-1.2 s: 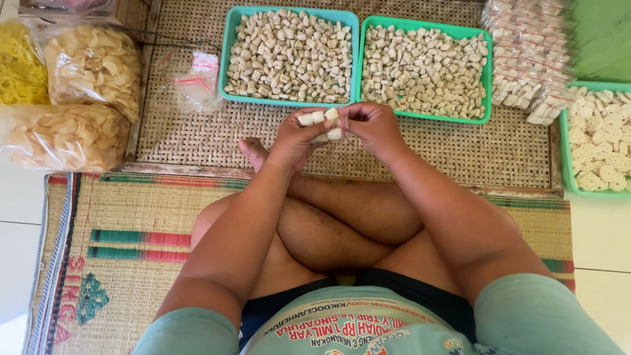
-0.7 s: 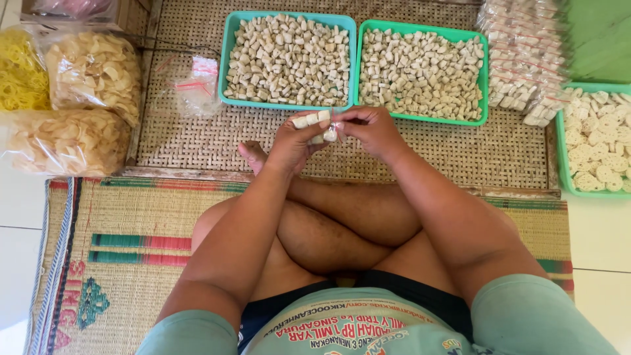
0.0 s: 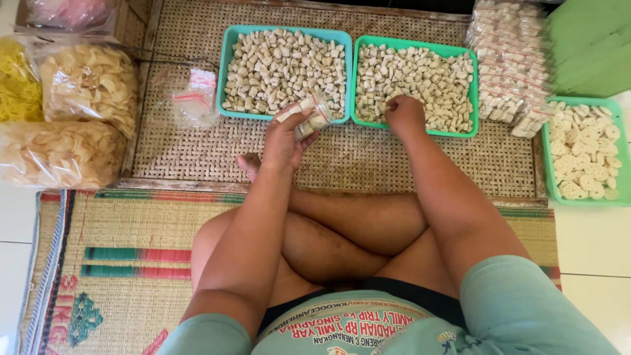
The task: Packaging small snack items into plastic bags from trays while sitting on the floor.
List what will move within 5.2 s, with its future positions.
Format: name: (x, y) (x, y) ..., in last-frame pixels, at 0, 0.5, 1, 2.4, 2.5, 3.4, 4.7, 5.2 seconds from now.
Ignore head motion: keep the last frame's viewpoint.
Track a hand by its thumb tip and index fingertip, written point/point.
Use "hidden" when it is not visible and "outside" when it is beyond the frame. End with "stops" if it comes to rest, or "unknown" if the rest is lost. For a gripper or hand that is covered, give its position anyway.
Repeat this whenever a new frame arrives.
small clear zip bag of snack pieces: (307, 115) (314, 117) (324, 132) (329, 134) (333, 140) (348, 142) (502, 118) (507, 114)
small white snack piece: hidden (376, 97) (353, 126) hidden hidden hidden hidden hidden
left hand: (309, 111)/(301, 103) (316, 112)/(309, 105) (333, 128)/(325, 119) (333, 123)/(333, 119) (333, 125)/(333, 124) (342, 125)/(342, 123) (314, 204)/(312, 198) (325, 202)/(324, 194)
right hand: (388, 112)/(388, 106) (380, 101)/(377, 93) (355, 129)/(359, 118) (345, 132)/(345, 122) (350, 131)/(348, 124) (357, 119)/(353, 121) (517, 106)/(513, 109) (506, 120)/(502, 113)

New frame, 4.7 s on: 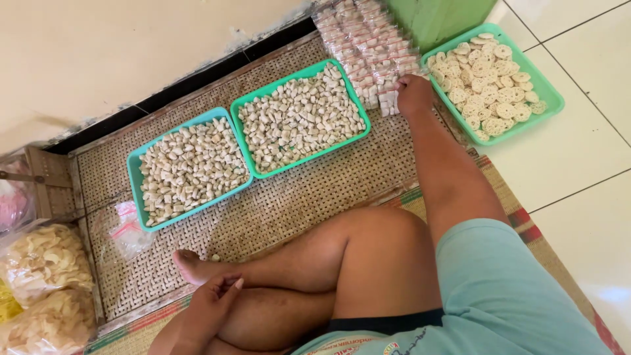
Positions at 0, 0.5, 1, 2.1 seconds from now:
left hand: (241, 283)/(242, 276) (248, 277)/(250, 267) (164, 279)/(169, 267) (128, 235)/(119, 237)
right hand: (399, 84)/(397, 89) (361, 123)/(358, 116) (285, 231)/(282, 211) (285, 233)/(280, 217)

